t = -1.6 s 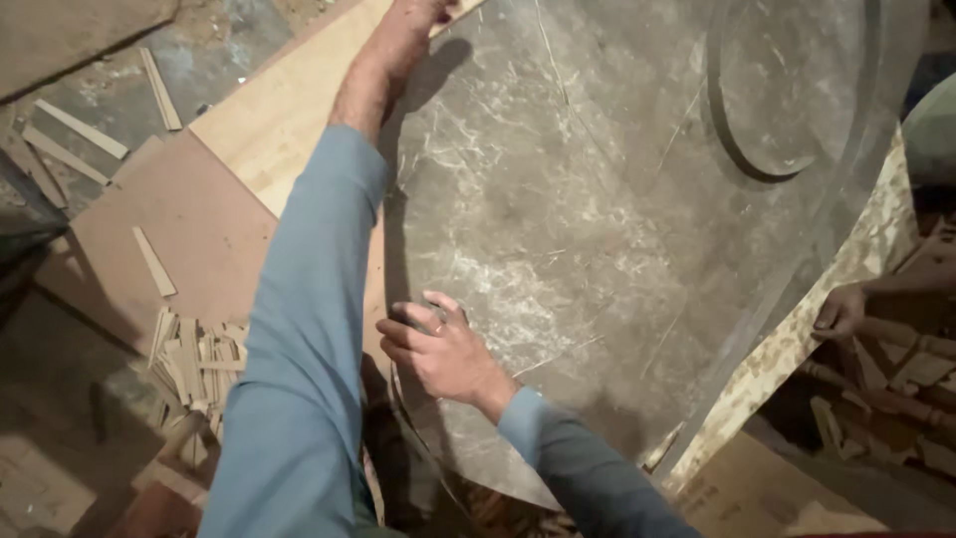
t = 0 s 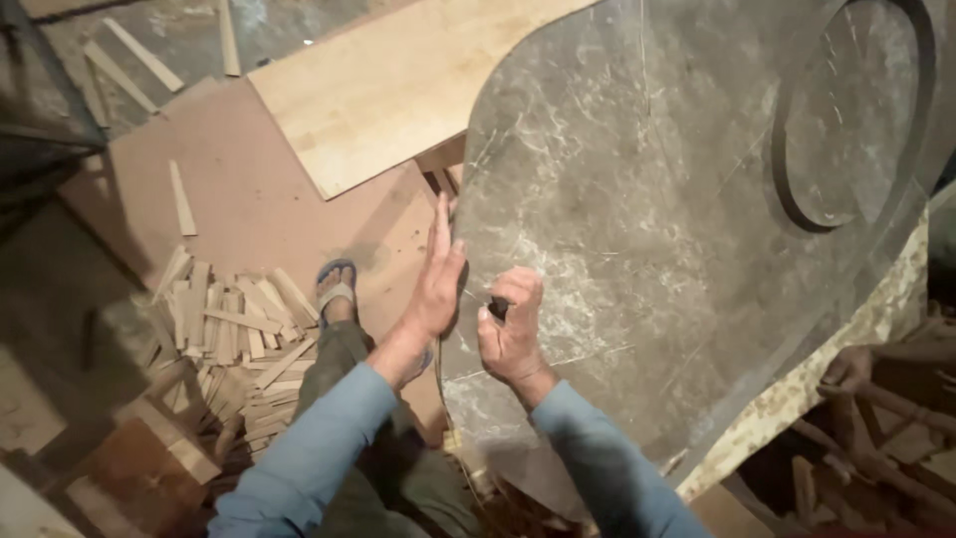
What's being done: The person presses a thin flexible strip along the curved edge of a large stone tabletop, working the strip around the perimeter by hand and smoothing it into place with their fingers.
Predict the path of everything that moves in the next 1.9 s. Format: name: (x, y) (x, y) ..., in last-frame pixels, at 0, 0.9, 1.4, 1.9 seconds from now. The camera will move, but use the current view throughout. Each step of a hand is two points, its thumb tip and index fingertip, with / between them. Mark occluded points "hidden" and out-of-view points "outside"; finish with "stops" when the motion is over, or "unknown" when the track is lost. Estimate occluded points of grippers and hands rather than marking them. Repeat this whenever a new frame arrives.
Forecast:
thin flexible edging strip: (762, 366) (603, 482) outside outside
small black hand tool: (499, 306) (478, 335) (493, 299) (507, 278)
right hand: (483, 311)/(495, 291) (465, 332)/(482, 300) (476, 308)/(490, 281) (492, 282)/(500, 260)

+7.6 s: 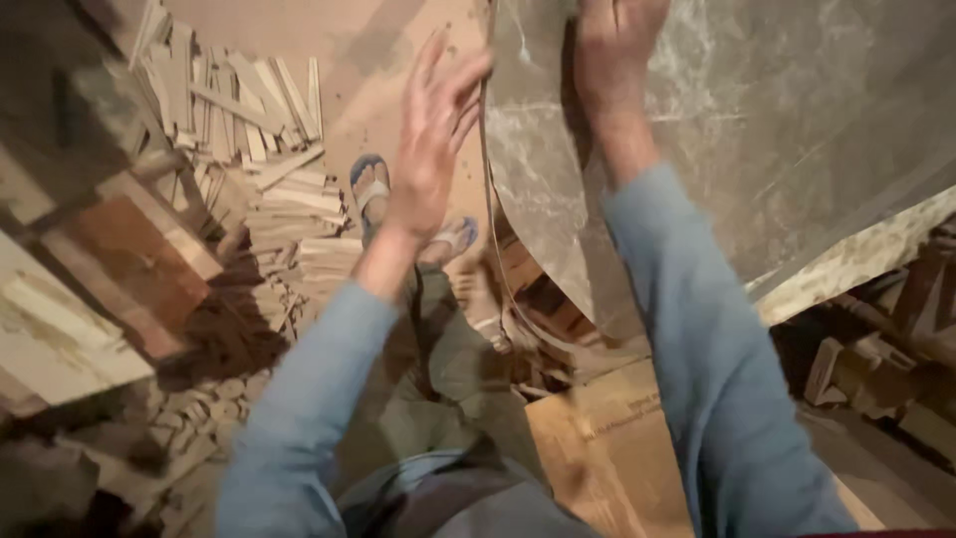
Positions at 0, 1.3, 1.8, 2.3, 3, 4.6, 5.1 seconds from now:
thin flexible edging strip: (575, 350) (596, 349) (606, 351) (611, 352) (617, 354) hidden hidden
left hand: (438, 106)/(431, 39) outside (431, 4)/(470, 23) unknown
right hand: outside/(600, 1) (587, 189)/(609, 145) (591, 179)/(610, 144) (587, 178)/(609, 144) (584, 182)/(607, 145) (588, 198)/(600, 164) (587, 185)/(602, 155)

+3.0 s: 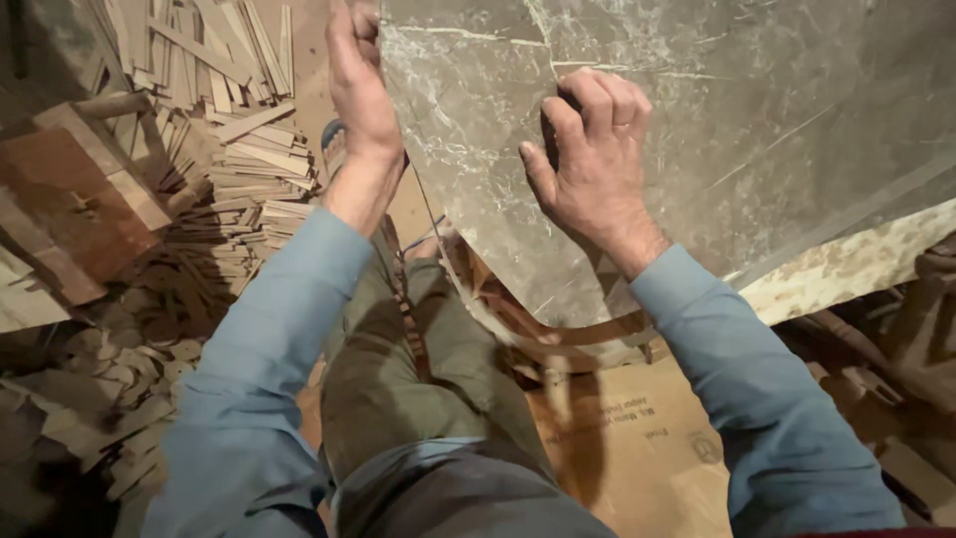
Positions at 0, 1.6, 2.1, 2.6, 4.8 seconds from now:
right hand: (526, 150)/(547, 105) (531, 169)/(542, 129) (529, 153)/(542, 116) (539, 148)/(549, 111) unknown

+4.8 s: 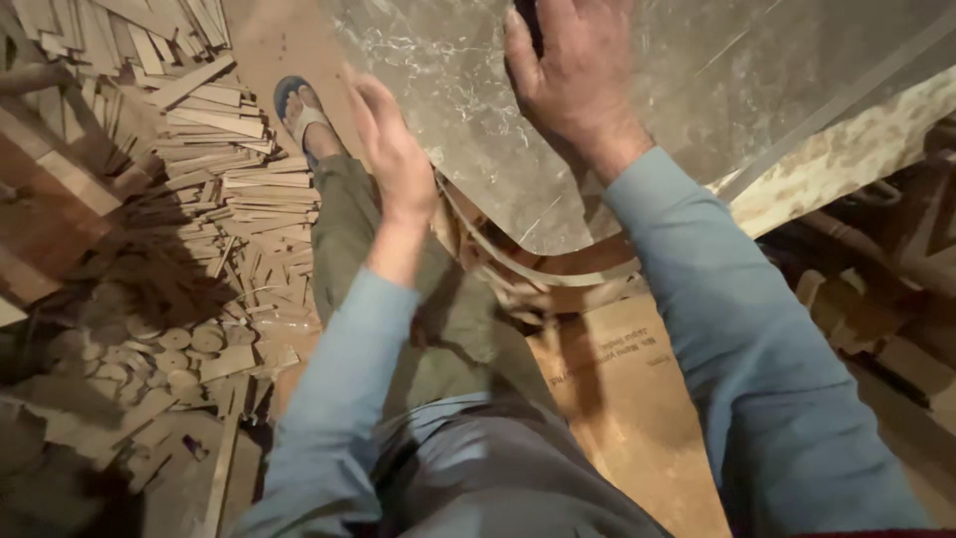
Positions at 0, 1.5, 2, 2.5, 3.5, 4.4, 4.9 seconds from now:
thin flexible edging strip: (560, 279) (585, 276) (571, 278) (556, 280) (715, 211) (782, 133) (850, 132)
left hand: (384, 93)/(359, 62) (449, 167)/(438, 136) unknown

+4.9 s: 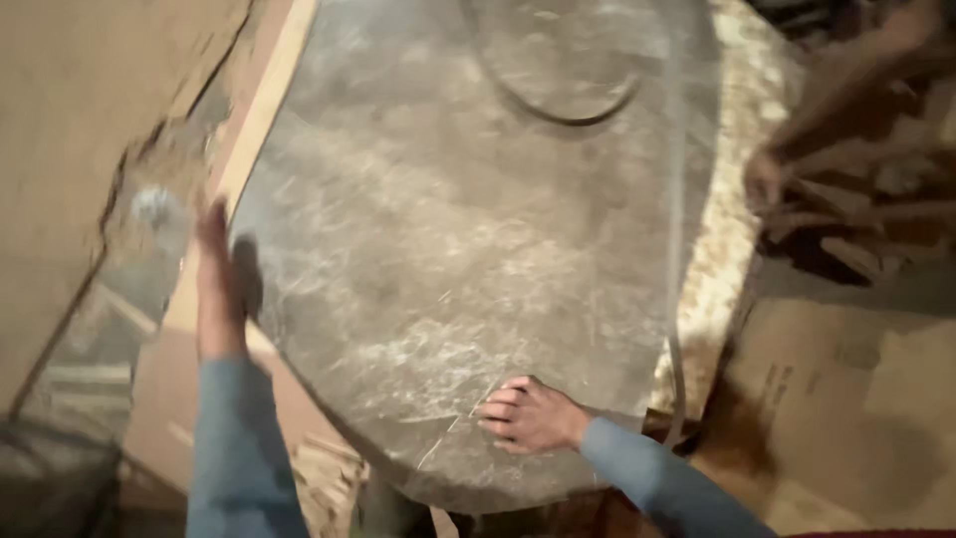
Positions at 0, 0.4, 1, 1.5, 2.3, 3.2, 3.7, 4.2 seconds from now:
gray marble-patterned tabletop: (485, 209) (485, 209) (485, 209) (473, 212) (450, 186) (461, 127) (399, 150) (421, 184)
thin flexible edging strip: (675, 351) (681, 351) (672, 369) (672, 369) (672, 369) (672, 369) (449, 411) (490, 368)
left hand: (197, 214)/(206, 185) (329, 345)/(264, 331) (274, 271)/(202, 226) (288, 259)/(258, 195) (228, 155)/(249, 102) (200, 33)/outside (168, 350)/(174, 314) (247, 410)/(256, 394)
right hand: (498, 441)/(484, 418) (467, 422)/(459, 398) (537, 471)/(530, 493) (501, 471)/(499, 473) (357, 456)/(388, 430) (129, 417)/(161, 407) (441, 414)/(442, 415) (492, 356)/(507, 357)

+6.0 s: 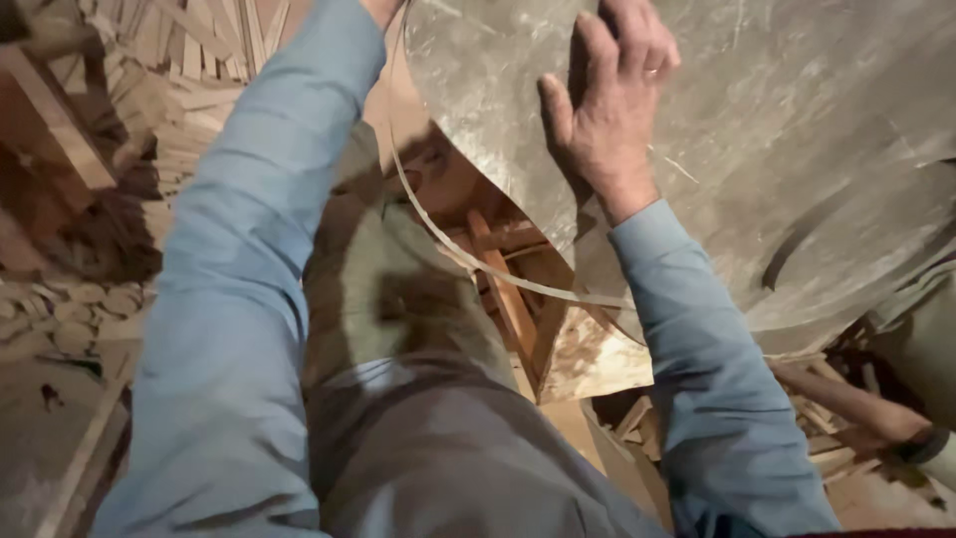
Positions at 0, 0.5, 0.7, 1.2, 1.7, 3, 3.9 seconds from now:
thin flexible edging strip: hidden hidden hidden (523, 294) (551, 305) (536, 301) (534, 287)
right hand: (541, 78)/(586, 18) (547, 73)/(586, 10) (544, 72)/(583, 11) (546, 77)/(584, 15) (550, 84)/(587, 21) (526, 104)/(561, 45) (548, 61)/(578, 11)

